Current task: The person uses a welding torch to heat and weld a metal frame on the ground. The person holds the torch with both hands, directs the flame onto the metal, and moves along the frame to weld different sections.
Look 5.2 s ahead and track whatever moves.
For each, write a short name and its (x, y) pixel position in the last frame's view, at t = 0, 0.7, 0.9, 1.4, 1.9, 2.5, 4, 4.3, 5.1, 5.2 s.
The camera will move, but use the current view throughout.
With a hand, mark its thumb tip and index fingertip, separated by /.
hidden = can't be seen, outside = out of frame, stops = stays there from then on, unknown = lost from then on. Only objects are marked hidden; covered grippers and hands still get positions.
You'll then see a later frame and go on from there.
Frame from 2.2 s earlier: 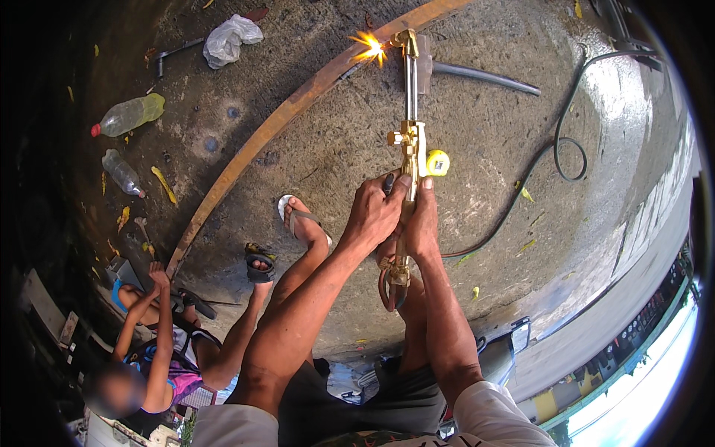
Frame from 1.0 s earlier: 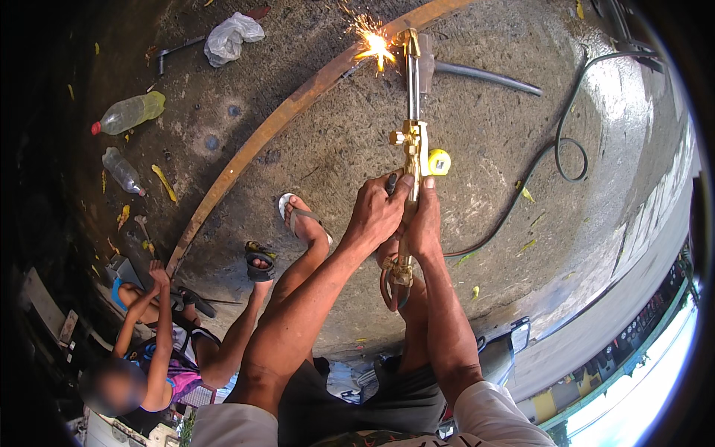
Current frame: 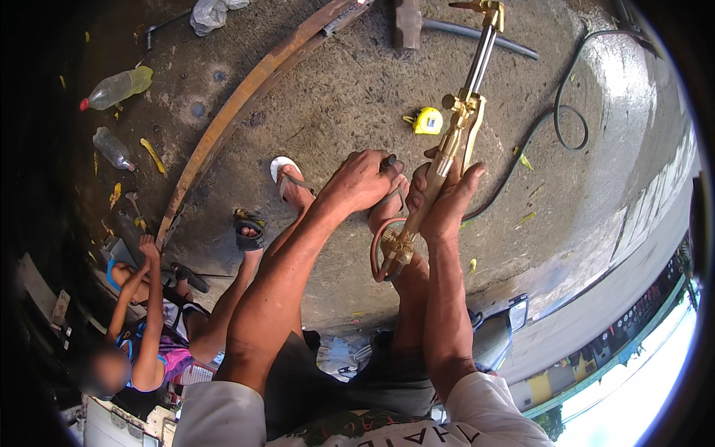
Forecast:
brass cutting torch: (455, 132) (512, 150) (519, 125) (560, 112) (597, 152) (596, 133) (435, 101) (430, 105) (605, 166) (603, 168)
small black lighter: (388, 163) (444, 169) (524, 115) (571, 117) (505, 128) (500, 162) (512, 154) (479, 147) (507, 165) (507, 167)
left hand: (404, 167)/(388, 167) (461, 177)/(463, 152) (524, 119)/(513, 96) (564, 98)/(571, 93) (506, 143)/(505, 130) (507, 176)/(511, 161) (517, 157)/(512, 117) (495, 150)/(486, 110) (513, 191)/(508, 166) (511, 192)/(497, 169)
right hand: (490, 165)/(429, 152) (537, 188)/(486, 158) (538, 165)/(486, 139) (573, 164)/(527, 114) (605, 203)/(585, 126) (616, 173)/(582, 115) (441, 132)/(449, 111) (474, 127)/(443, 106) (617, 208)/(589, 145) (616, 208)/(588, 146)

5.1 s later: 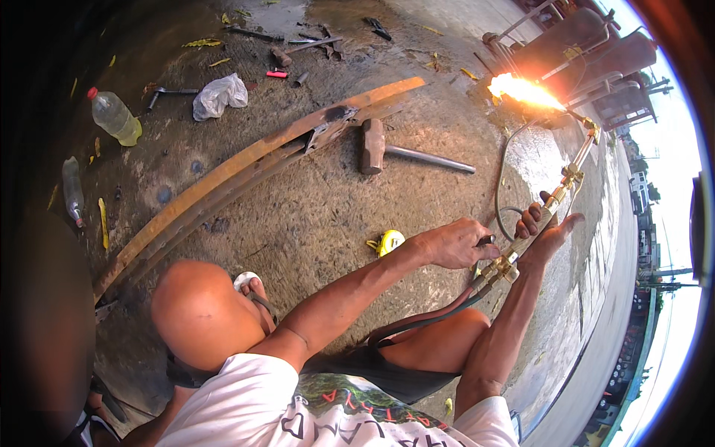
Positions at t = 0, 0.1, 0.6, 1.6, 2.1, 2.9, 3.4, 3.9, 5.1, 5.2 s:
brass cutting torch: (562, 191) (561, 192) (512, 169) (471, 171) (542, 177) (548, 189) (540, 185) (537, 183) (490, 185) (493, 184)
small black lighter: (486, 240) (486, 242) (533, 144) (475, 129) (457, 227) (473, 241) (472, 243) (475, 244) (461, 170) (466, 166)
left hand: (500, 257)/(485, 247) (499, 259)/(476, 253) (517, 155)/(513, 131) (486, 133)/(456, 140) (480, 241)/(448, 246) (487, 265)/(470, 264) (481, 271)/(478, 263) (479, 273)/(477, 262) (484, 166)/(468, 152) (487, 163)/(473, 151)
right hand: (585, 218)/(543, 195) (585, 217)/(542, 195) (551, 208)/(495, 209) (511, 197)/(451, 192) (572, 205)/(517, 185) (576, 219)/(528, 199) (571, 214)/(521, 196) (570, 209)/(520, 192) (520, 203)/(473, 207) (521, 202)/(476, 207)

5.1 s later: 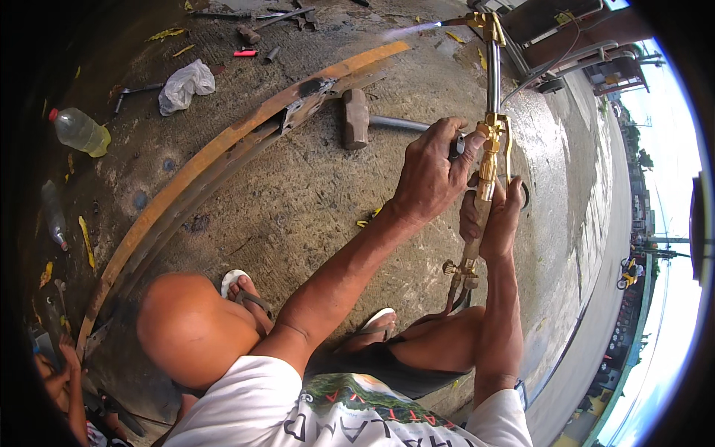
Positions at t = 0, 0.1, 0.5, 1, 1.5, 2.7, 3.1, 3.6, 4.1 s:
brass cutting torch: (489, 160) (493, 159) (498, 153) (481, 153) (467, 153) (400, 174) stops
small black lighter: (457, 144) (461, 139) (465, 148) (487, 128) (470, 125) hidden hidden hidden hidden
left hand: (483, 139)/(463, 123) (487, 136)/(468, 121) (486, 148)/(472, 135) (487, 136)/(471, 123) (471, 131)/(450, 127) (390, 156)/(380, 160) (387, 159)/(378, 160) (390, 155)/(381, 160) (391, 155)/(382, 159)
right hand: (522, 178)/(471, 182) (523, 177)/(473, 183) (527, 172)/(480, 178) (513, 167)/(468, 182) (501, 163)/(456, 181) (427, 174)/(398, 205) stops

